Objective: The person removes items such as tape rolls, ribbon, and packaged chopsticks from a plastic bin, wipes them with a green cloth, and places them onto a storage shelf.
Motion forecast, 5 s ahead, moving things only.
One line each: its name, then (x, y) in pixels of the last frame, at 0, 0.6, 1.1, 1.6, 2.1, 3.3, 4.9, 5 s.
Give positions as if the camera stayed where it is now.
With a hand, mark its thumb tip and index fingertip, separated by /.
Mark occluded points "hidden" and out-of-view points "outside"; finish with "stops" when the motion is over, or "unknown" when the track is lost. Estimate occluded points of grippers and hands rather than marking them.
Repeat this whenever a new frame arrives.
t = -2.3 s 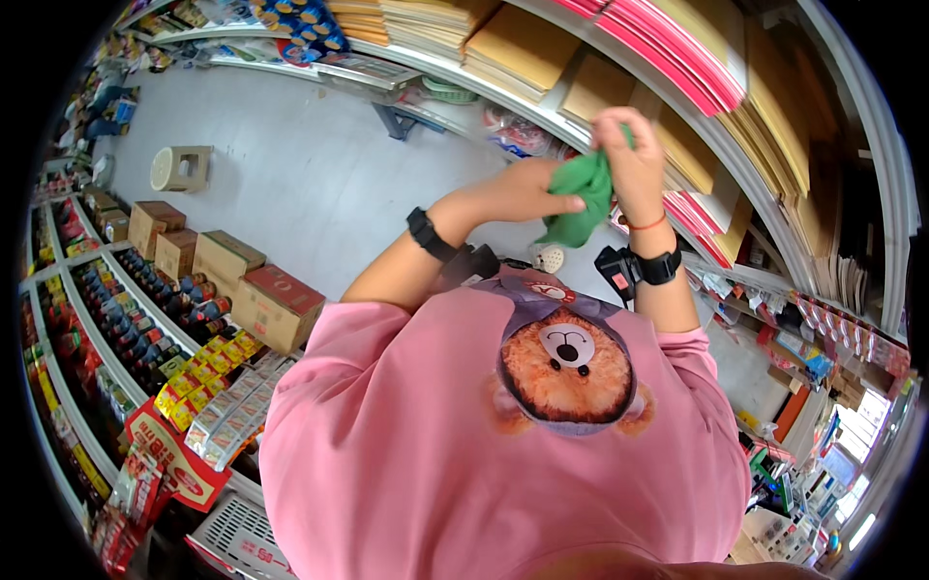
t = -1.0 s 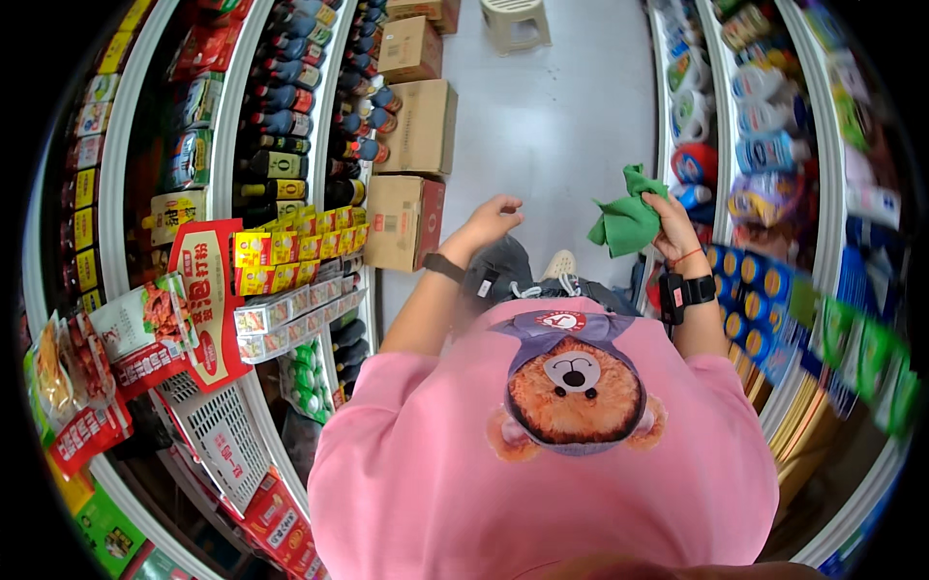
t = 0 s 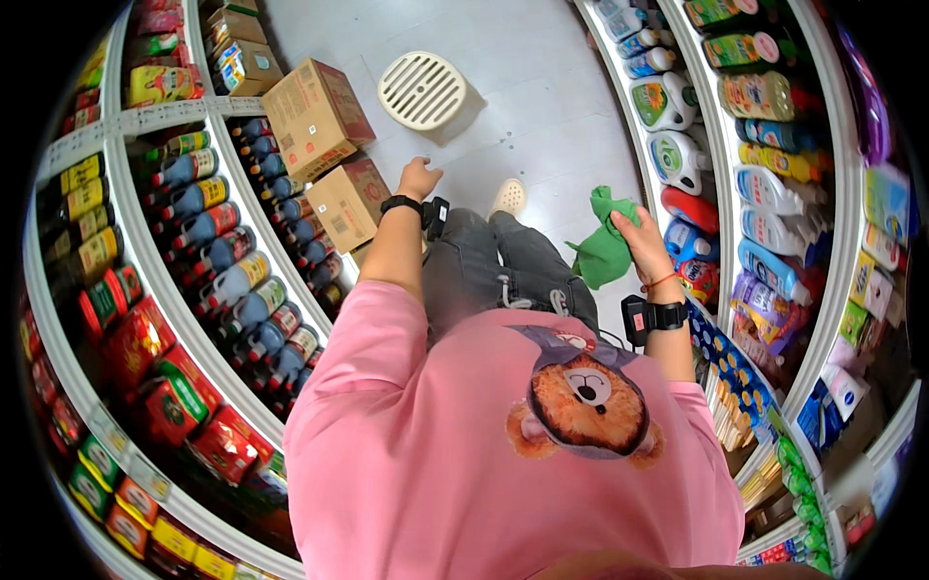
green cloth: (604, 244) (527, 235) (517, 227) (525, 277) (526, 358) (575, 450) (586, 443) (600, 459)
cream plastic stool with slotted round seat: (422, 91) (426, 99) (447, 74) (535, 159) (583, 320) (587, 448) (597, 425) (603, 418)
left hand: (438, 171)/(423, 160) (413, 129)/(411, 135) (432, 93)/(428, 105) (503, 151)/(504, 134) (586, 342)/(594, 316) (631, 409)/(637, 401) (625, 445)/(628, 445) (646, 440)/(648, 441)
right hand: (613, 214)/(611, 209) (540, 218)/(543, 220) (524, 215)/(530, 218) (551, 263)/(542, 275) (563, 366)/(565, 351) (582, 462)/(573, 457) (598, 448)/(597, 440) (614, 462)/(614, 456)

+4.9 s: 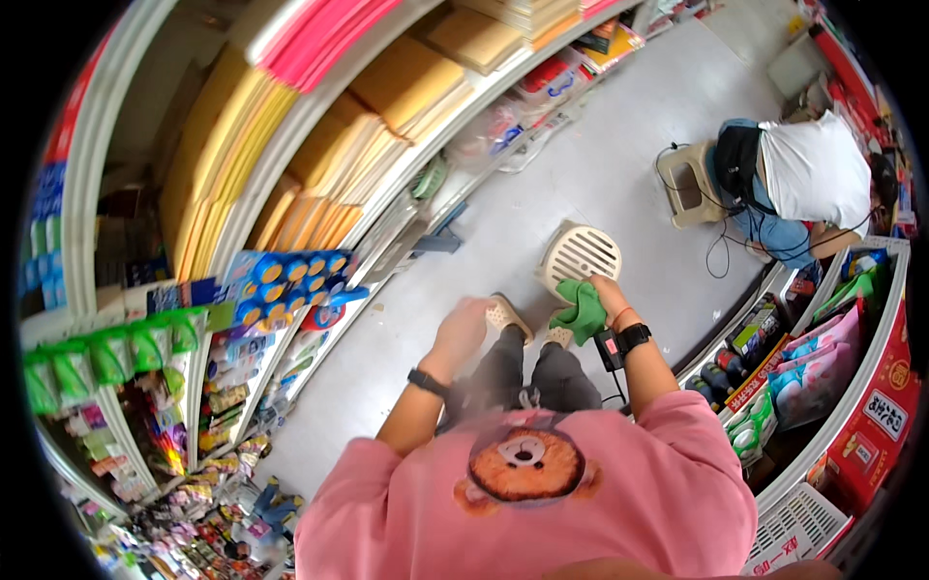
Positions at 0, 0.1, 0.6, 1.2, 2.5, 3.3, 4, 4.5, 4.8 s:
green cloth: (579, 310) (569, 312) (554, 283) (582, 169) (551, 156) (564, 201) (530, 175) (546, 165) (557, 151)
left hand: (487, 325)/(491, 314) (456, 302)/(462, 288) (382, 293)/(380, 280) (406, 228)/(403, 217) (489, 264)/(483, 257) (534, 242)/(525, 230) (540, 206)/(529, 198) (480, 167)/(476, 170) (475, 151)/(478, 155)
right hand: (590, 276)/(581, 280) (576, 269)/(564, 275) (567, 242)/(547, 247) (592, 123)/(573, 133) (525, 140)/(526, 149) (547, 182)/(544, 189) (533, 155)/(520, 158) (554, 159)/(536, 151) (566, 147)/(550, 138)

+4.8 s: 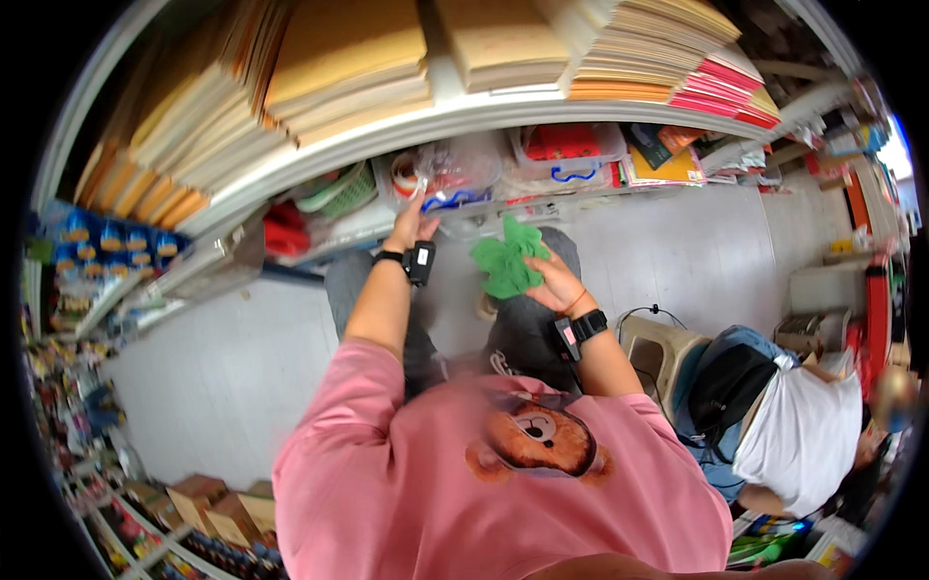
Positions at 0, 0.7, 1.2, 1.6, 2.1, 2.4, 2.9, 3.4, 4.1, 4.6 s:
green cloth: (508, 258) (531, 250) (565, 267) (555, 270) (556, 260) (547, 264) (540, 263) stops
clear plastic bin with blue handles: (440, 174) (437, 211) (444, 260) (433, 222) (430, 215) (428, 214) (423, 211) stops
clear bag of white cords: hidden (453, 201) (466, 271) (441, 241) (443, 239) (444, 244) (415, 225) (422, 195) (426, 208) (319, 48)
coiled bunch of white, red and orange zippers: (408, 171) (398, 213) (396, 241) (374, 191) (380, 185) (375, 186) (364, 188) (345, 184) (351, 190) (370, 201)
bagged roll of red string: hidden (460, 254) (416, 322) (379, 281) (381, 272) (400, 289) (386, 280) (384, 277) (397, 276) (382, 270)
pink and green cord bundles: hidden hidden (489, 206) (491, 183) (486, 171) (483, 173) (479, 166) (482, 171) (482, 169) (477, 175)
navy and white rope bundles: hidden hidden (455, 213) (451, 178) (449, 171) (445, 173) (445, 209) (446, 248) (447, 247) (437, 211)
left hand: (416, 191)/(421, 197) (388, 248)/(393, 246) (361, 271)/(360, 261) (329, 208)/(317, 200) (341, 210)/(315, 192) (396, 246)/(380, 188) (354, 215)/(341, 209) (353, 202)/(322, 160) (374, 239)/(364, 232) (269, 89)/(247, 85)
right hand: (522, 260)/(511, 234) (552, 243)/(536, 229) (568, 235)/(563, 223) (553, 240)/(562, 210) (554, 229)/(566, 207) (547, 232)/(553, 215) (539, 234)/(542, 213) stops

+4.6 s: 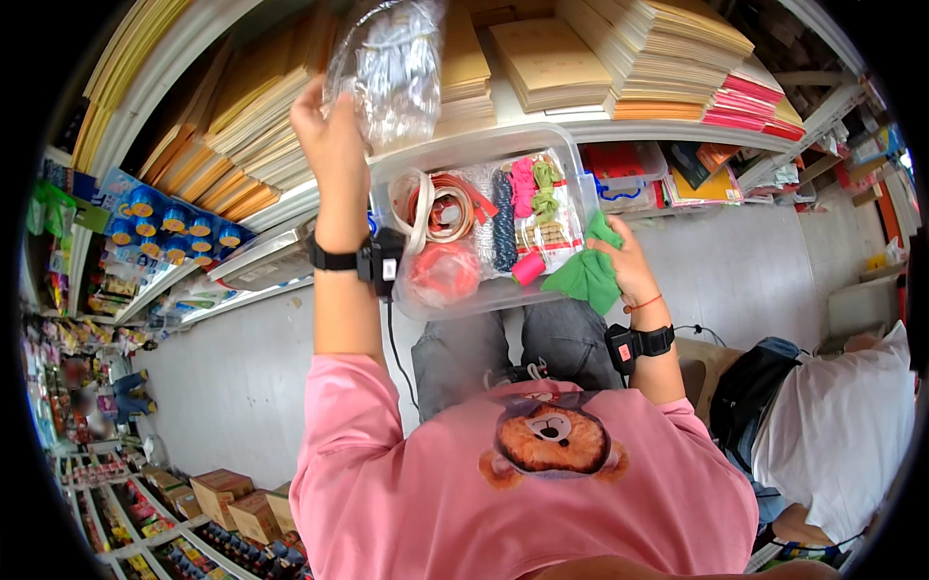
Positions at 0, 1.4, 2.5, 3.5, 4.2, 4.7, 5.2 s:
green cloth: (588, 271) (586, 271) (591, 280) (590, 289) (594, 287) stops
clear plastic bin with blue handles: (483, 219) (479, 219) (484, 225) (505, 218) (498, 219) stops
pink thread spool: (528, 267) (466, 263) (433, 251) (513, 102) stops
coiled bunch of white, red and orange zippers: (436, 207) (431, 205) (435, 205) (483, 204) (470, 209) (446, 206) (448, 205)
bagged roll of red string: (444, 273) hidden (460, 278) (463, 270) (460, 270) (460, 275) (465, 281)
pink and green cord bundles: (534, 188) (532, 188) (538, 192) (552, 197) stops
left hand: (353, 96)/(330, 90) (474, 270)/(472, 239) (446, 249)/(437, 226) (514, 110)/(513, 90) (458, 208)/(459, 194) (439, 231)/(428, 209) (473, 244)/(466, 226)
right hand: (589, 240)/(591, 221) (589, 242)/(594, 222) (592, 252)/(596, 229) (593, 266)/(598, 240) (597, 262)/(602, 233) stops

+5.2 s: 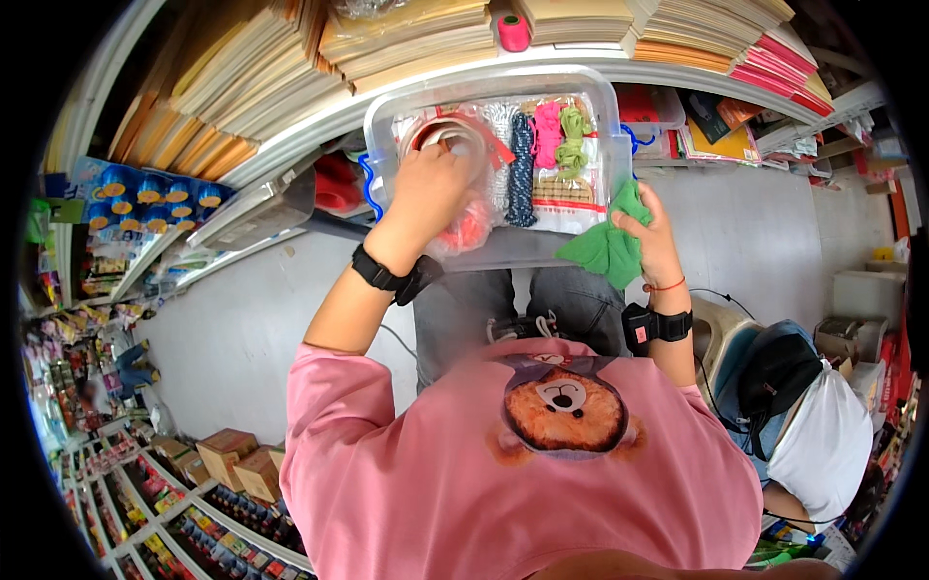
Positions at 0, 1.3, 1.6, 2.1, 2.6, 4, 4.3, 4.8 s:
coiled bunch of white, red and orange zippers: (444, 145) (434, 21) outside outside outside outside outside outside
bagged roll of red string: (463, 228) (449, 214) (449, 213) (446, 215) (446, 214) (444, 216) (445, 217) (450, 223)
left hand: (472, 188)/(464, 168) (411, 80)/(405, 52) outside (379, 22)/outside (380, 112)/(352, 117) outside (331, 19)/(329, 4) (446, 205)/(446, 176)

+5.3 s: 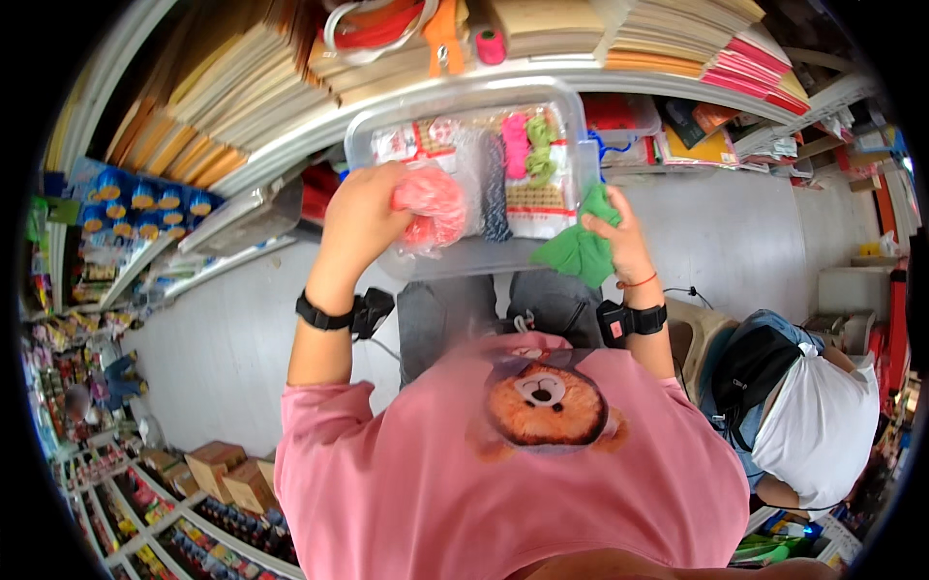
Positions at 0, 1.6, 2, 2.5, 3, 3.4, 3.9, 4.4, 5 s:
bagged roll of red string: (430, 207) outside stops
pink and green cord bundles: (527, 146) (542, 159) (546, 145) outside (308, 12) (308, 27) (308, 27) hidden hidden
navy and white rope bundles: (485, 184) (491, 221) (490, 155) (484, 184) (482, 187) (482, 177) (496, 160) outside (323, 16)
left hand: (412, 207)/(410, 181) (537, 187)/(556, 123) (535, 184)/(561, 152) (362, 9)/outside (336, 50)/(330, 14) (500, 218)/(468, 179) (493, 207)/(478, 164) outside (388, 228)/(345, 191)

